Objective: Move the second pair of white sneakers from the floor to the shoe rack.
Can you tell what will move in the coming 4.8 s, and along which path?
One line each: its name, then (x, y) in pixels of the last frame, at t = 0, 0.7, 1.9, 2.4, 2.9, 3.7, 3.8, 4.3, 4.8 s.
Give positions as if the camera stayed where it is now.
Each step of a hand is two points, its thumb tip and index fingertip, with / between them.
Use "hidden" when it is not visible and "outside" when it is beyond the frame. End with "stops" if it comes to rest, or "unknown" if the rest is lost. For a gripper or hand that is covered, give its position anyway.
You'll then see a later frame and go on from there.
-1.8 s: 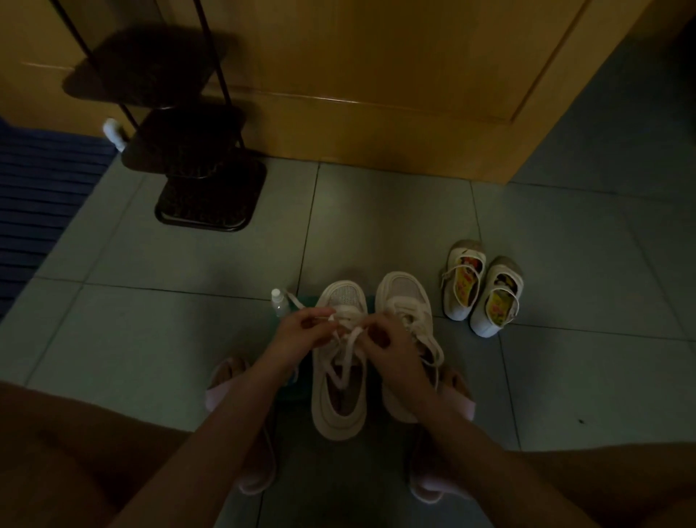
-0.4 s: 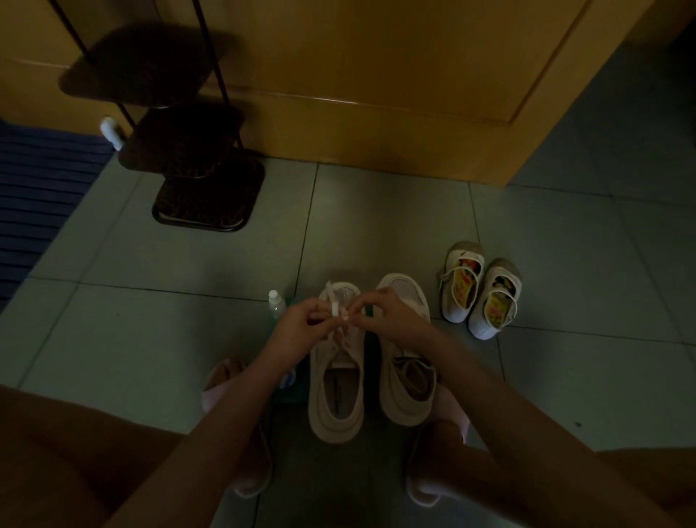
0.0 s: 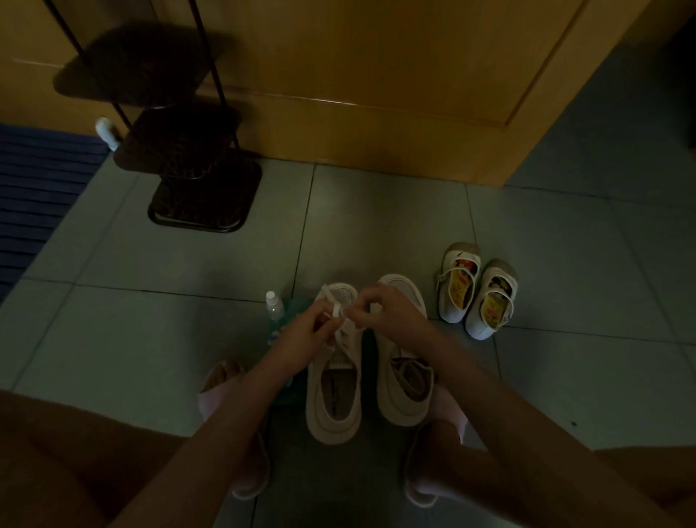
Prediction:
left hand: (340, 317)/(345, 315) (341, 323)/(347, 319) (337, 328)/(339, 315) (336, 332)/(337, 320) (339, 333)/(337, 320) (312, 339)/(299, 325) (321, 336)/(318, 336) (318, 339)/(318, 358) (310, 305)/(328, 318)
right hand: (345, 310)/(353, 320) (344, 340)/(340, 340) (342, 324)/(344, 319) (365, 303)/(365, 299) (342, 326)/(333, 316) (370, 341)/(368, 335) (359, 346)/(356, 329) (361, 340)/(363, 336) (373, 347)/(376, 341)

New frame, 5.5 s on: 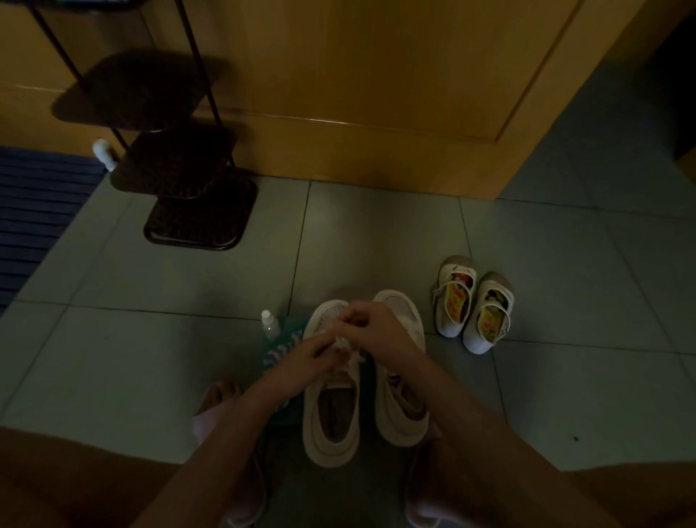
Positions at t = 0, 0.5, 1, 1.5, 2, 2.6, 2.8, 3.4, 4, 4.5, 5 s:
left hand: (348, 349)/(357, 341) (337, 334)/(346, 343) (332, 335)/(345, 342) (330, 337)/(340, 338) (332, 352)/(335, 341) (315, 344)/(315, 342) (297, 348)/(299, 348) (305, 338)/(294, 326) (398, 348)/(396, 336) (398, 322)/(396, 337) (379, 312)/(385, 320)
right hand: (328, 323)/(334, 329) (342, 333)/(332, 328) (340, 338)/(345, 338) (334, 348)/(335, 351) (338, 351)/(335, 347) (356, 347)/(351, 347) (369, 353)/(366, 355) (388, 339)/(386, 332) (430, 355)/(431, 362) (420, 305)/(427, 294) (409, 372)/(406, 355)

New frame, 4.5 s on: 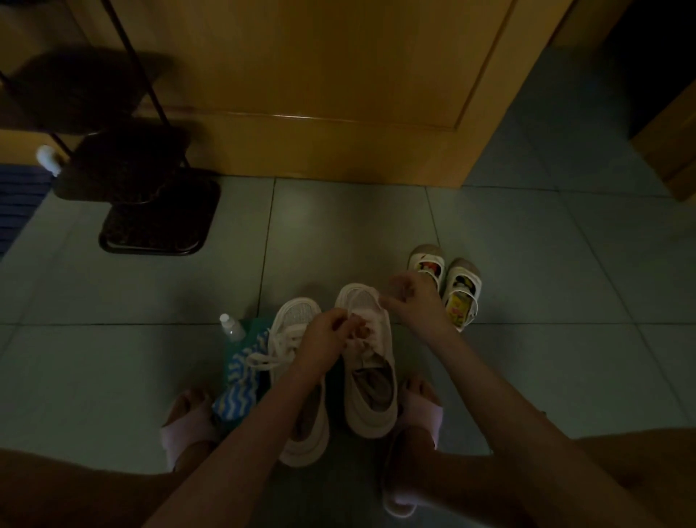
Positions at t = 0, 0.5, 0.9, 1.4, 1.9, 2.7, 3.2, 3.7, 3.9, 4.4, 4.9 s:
left hand: (358, 316)/(358, 330) (339, 307)/(347, 315) (336, 307)/(345, 314) (372, 316)/(378, 323) (362, 309)/(370, 318) (362, 315)/(366, 303) (358, 319)/(358, 304) (350, 306)/(357, 313) (321, 319)/(328, 331) (358, 342)/(357, 328) (350, 333)/(347, 333)
right hand: (380, 296)/(387, 285) (373, 364)/(370, 348) (377, 331)/(378, 334) (371, 251)/(371, 264) (376, 315)/(373, 319) (379, 325)/(364, 308) (405, 302)/(394, 299) (385, 322)/(383, 328) (423, 343)/(419, 347) (385, 350)/(380, 337) (399, 339)/(396, 339)

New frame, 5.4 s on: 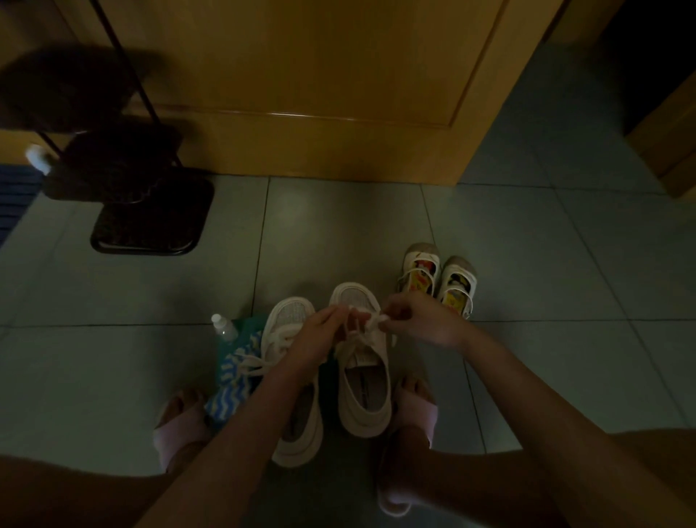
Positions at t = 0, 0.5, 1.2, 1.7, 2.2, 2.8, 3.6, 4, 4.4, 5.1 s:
left hand: (345, 305)/(365, 314) (360, 308)/(368, 314) (377, 317)/(380, 322) (368, 311)/(380, 322) (364, 315)/(370, 310) (362, 325)/(361, 318) (361, 321)/(361, 314) (363, 323)/(357, 319) (358, 327)/(353, 326) (336, 329)/(339, 332)
right hand: (377, 324)/(382, 324) (373, 307)/(375, 310) (365, 306)/(362, 309) (374, 316)/(372, 315) (374, 327)/(373, 326) (367, 332)/(362, 331) (371, 326)/(364, 325) (369, 330)/(360, 325) (377, 329)/(374, 333) (391, 337)/(398, 343)

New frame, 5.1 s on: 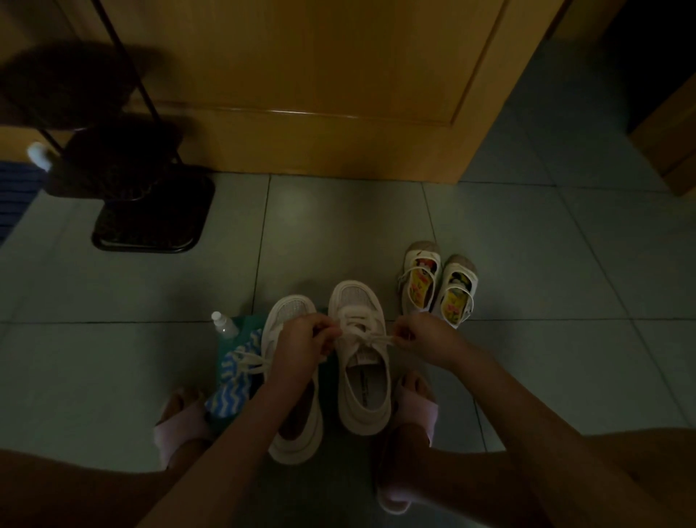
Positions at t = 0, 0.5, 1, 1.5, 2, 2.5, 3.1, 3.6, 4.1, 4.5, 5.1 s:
white lace-up sneaker (left foot): (291, 377) (291, 377) (294, 379) (292, 378) (290, 378) (287, 367) (157, 206) outside outside outside outside
white lace-up sneaker (right foot): (361, 358) (361, 359) (360, 360) (353, 373) (350, 371) (349, 363) (252, 199) (31, 122) (46, 112) (56, 103) (36, 80)
left hand: (335, 327)/(339, 330) (330, 328)/(335, 334) (313, 354)/(285, 328) (325, 393)/(268, 353) (322, 375)/(265, 344) (308, 366)/(267, 349) (189, 213)/(131, 189) outside outside outside outside
right hand: (391, 335)/(398, 341) (400, 335)/(404, 340) (347, 362)/(353, 339) (330, 384)/(359, 346) (333, 374)/(369, 343) (340, 372)/(363, 344) (247, 221)/(274, 187) (39, 152)/(50, 107) (70, 121)/(73, 102) (76, 101)/(83, 87) (1, 57)/(50, 49)

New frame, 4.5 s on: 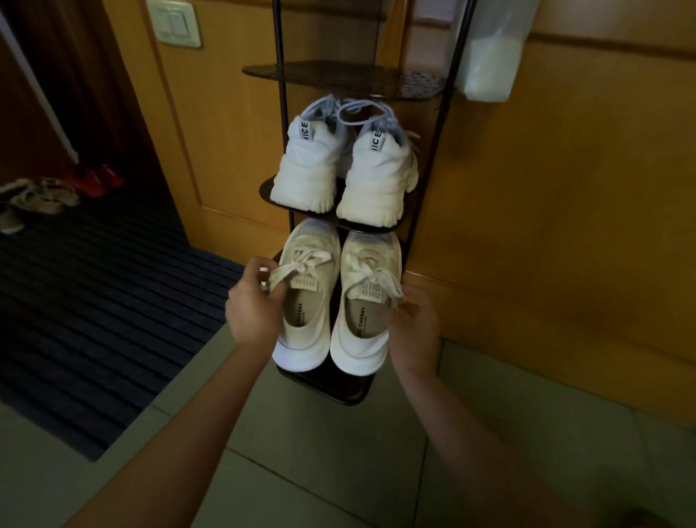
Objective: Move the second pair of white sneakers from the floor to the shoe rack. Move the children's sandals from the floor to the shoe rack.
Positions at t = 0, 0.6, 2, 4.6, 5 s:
white lace-up sneaker (left foot): (306, 296) (308, 279) (309, 256) hidden hidden
white lace-up sneaker (right foot): (365, 300) (365, 286) (360, 264) hidden hidden
left hand: (286, 274)/(276, 270) (302, 244)/(289, 242) (324, 274)/(292, 231) outside unknown
right hand: (382, 304)/(391, 292) (359, 273)/(378, 259) (327, 281)/(373, 246) unknown

